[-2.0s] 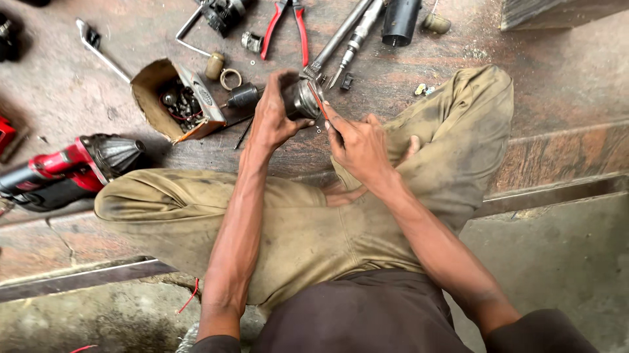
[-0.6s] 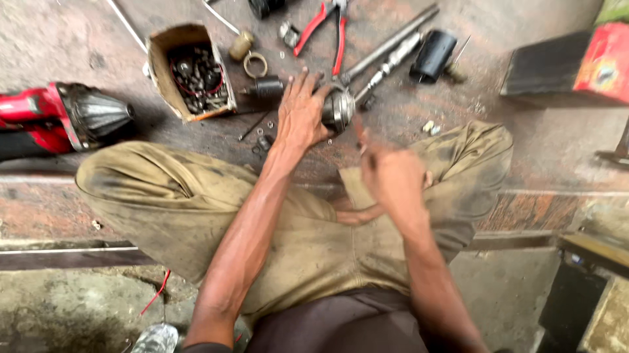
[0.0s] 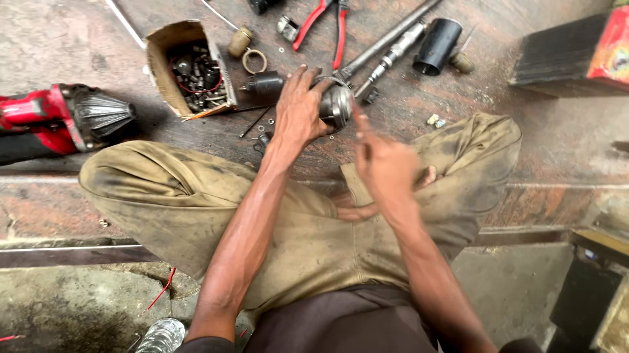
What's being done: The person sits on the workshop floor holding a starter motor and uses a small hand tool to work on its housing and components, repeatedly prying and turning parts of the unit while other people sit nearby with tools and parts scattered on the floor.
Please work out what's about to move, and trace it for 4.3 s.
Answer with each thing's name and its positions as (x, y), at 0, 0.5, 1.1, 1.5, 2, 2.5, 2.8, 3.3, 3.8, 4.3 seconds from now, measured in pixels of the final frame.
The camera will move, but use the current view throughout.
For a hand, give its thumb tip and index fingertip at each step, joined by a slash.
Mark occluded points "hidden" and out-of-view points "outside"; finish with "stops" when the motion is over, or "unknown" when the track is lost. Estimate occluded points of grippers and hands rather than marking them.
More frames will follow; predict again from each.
metal starter motor housing: (332, 103) (337, 103) (335, 102) (331, 101) (324, 100) (324, 94) (322, 94) (317, 93) (318, 110) (322, 109)
thin red hacksaw blade: (356, 112) (354, 104) (355, 111) (354, 113) (346, 105) (361, 112) (363, 115) (356, 114) (336, 117) (331, 117)
left hand: (328, 130)/(328, 79) (340, 120)/(335, 77) (330, 124)/(331, 80) (328, 127)/(325, 76) (322, 122)/(318, 74) (319, 119)/(320, 67) (331, 114)/(318, 64) (322, 118)/(297, 90) (320, 152)/(312, 77) (323, 143)/(309, 67)
right hand: (363, 135)/(363, 115) (355, 123)/(353, 97) (356, 128)/(356, 103) (355, 131)/(356, 104) (352, 134)/(350, 107) (362, 133)/(370, 107) (362, 128)/(372, 103) (356, 127)/(361, 103) (339, 138)/(342, 113) (353, 145)/(346, 121)

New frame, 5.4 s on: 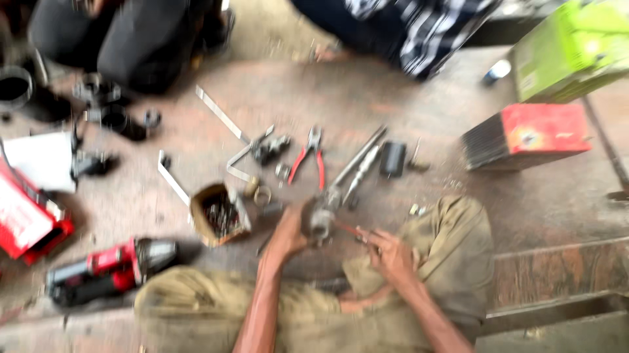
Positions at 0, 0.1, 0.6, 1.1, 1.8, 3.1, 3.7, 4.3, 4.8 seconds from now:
thin red hacksaw blade: (352, 231) (350, 226) (350, 223) (353, 222) hidden (331, 225) (355, 221) (341, 224) (337, 214)
left hand: (321, 241)/(311, 196) (319, 248)/(310, 197) (325, 246)/(310, 193) (326, 243)/(321, 195) (366, 279)/(361, 228) (325, 234)/(314, 196) (311, 211)/(307, 189) (313, 228)/(309, 192) (321, 240)/(318, 197)
right hand: (370, 243)/(361, 227) (366, 236)/(360, 224) (357, 230)/(361, 223) (360, 230)/(363, 223) (270, 304)/(267, 284) (334, 244)/(332, 224) (356, 236)/(358, 216) (344, 237)/(341, 218) (339, 242)/(340, 214)

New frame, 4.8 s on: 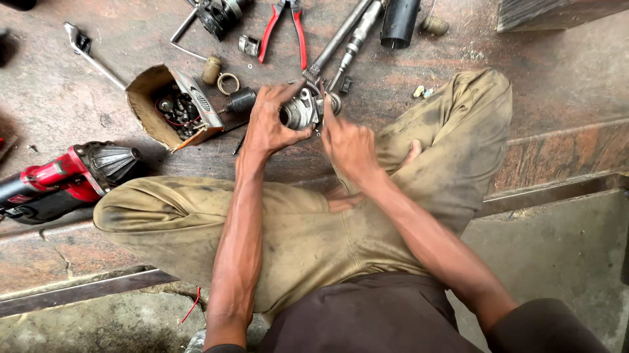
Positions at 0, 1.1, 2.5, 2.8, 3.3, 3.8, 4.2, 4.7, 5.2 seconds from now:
metal starter motor housing: (305, 109) (309, 105) (320, 105) (320, 102) stops
thin red hacksaw blade: (324, 101) (324, 110) (339, 108) (335, 108) (338, 106) (339, 106) (341, 109) (333, 101) (335, 103)
left hand: (307, 134)/(300, 80) (313, 127)/(301, 75) (329, 131)/(314, 72) (326, 127)/(309, 71) stops
right hand: (327, 135)/(329, 102) (336, 133)/(332, 105) (347, 123)/(338, 99) (344, 127)/(336, 100) (345, 129)/(336, 100) (346, 126)/(338, 101) (347, 126)/(343, 104) (342, 121)/(334, 98) (345, 127)/(333, 91)

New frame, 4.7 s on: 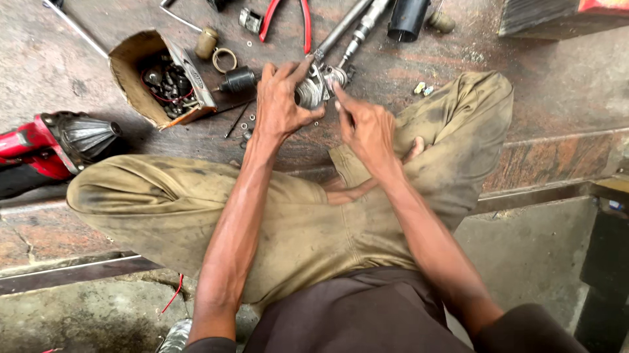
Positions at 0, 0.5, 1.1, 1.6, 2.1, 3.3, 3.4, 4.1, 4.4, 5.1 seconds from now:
thin red hacksaw blade: (334, 89) (336, 92) (336, 79) (330, 80) (335, 102) (330, 89) (327, 87) (334, 95) (325, 78) (330, 99)
left hand: (321, 113)/(309, 55) (320, 112)/(310, 55) (322, 115)/(313, 57) (322, 113)/(315, 55) (322, 111)/(311, 52) (312, 126)/(309, 54) stops
right hand: (342, 111)/(336, 86) (344, 117)/(336, 79) (345, 107)/(334, 70) (343, 110)/(332, 72) (346, 113)/(333, 75) (332, 115)/(334, 81) (329, 111)/(333, 77) (337, 100)/(336, 80) (333, 95)/(332, 71) (334, 103)/(330, 77)

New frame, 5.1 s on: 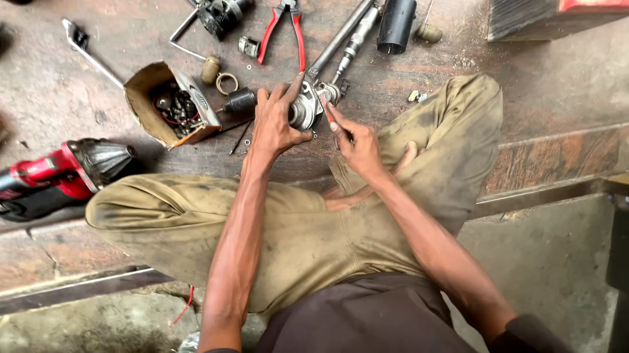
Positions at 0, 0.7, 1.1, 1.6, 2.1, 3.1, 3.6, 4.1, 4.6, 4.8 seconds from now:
metal starter motor housing: (307, 106) (303, 107) (298, 115) (295, 120) (299, 116) (299, 104) stops
thin red hacksaw blade: (328, 113) (332, 119) (317, 116) (319, 123) (323, 130) (335, 116) (331, 122) (332, 120) (327, 122) (323, 122)
left hand: (308, 139)/(300, 71) (299, 143)/(293, 74) (296, 152)/(293, 81) (295, 159)/(289, 85) (297, 156)/(291, 82) (297, 138)/(290, 72) stops
right hand: (332, 116)/(327, 92) (334, 128)/(330, 110) (327, 135)/(319, 112) (327, 141)/(317, 119) (325, 137)/(318, 118) (337, 131)/(332, 116) (329, 131)/(326, 117) (330, 126)/(327, 111) (324, 128)/(322, 111) (325, 131)/(322, 117)

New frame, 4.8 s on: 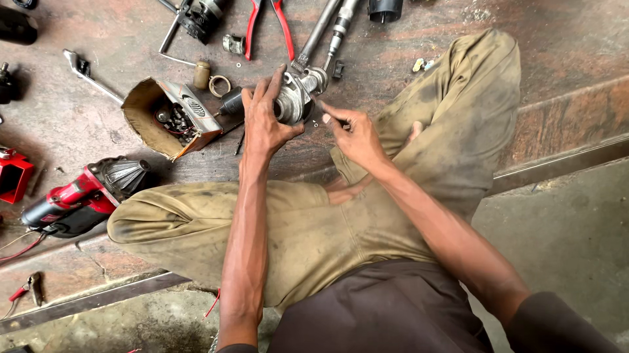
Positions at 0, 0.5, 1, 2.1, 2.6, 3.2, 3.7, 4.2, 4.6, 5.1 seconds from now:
right hand: (328, 118)/(323, 103) (328, 118)/(325, 101) (329, 121)/(325, 104) (325, 129)/(321, 110) (326, 116)/(325, 96) (323, 118)/(320, 96) (326, 116)/(323, 96) (327, 111)/(325, 91) (326, 118)/(323, 98) (330, 109)/(328, 89)

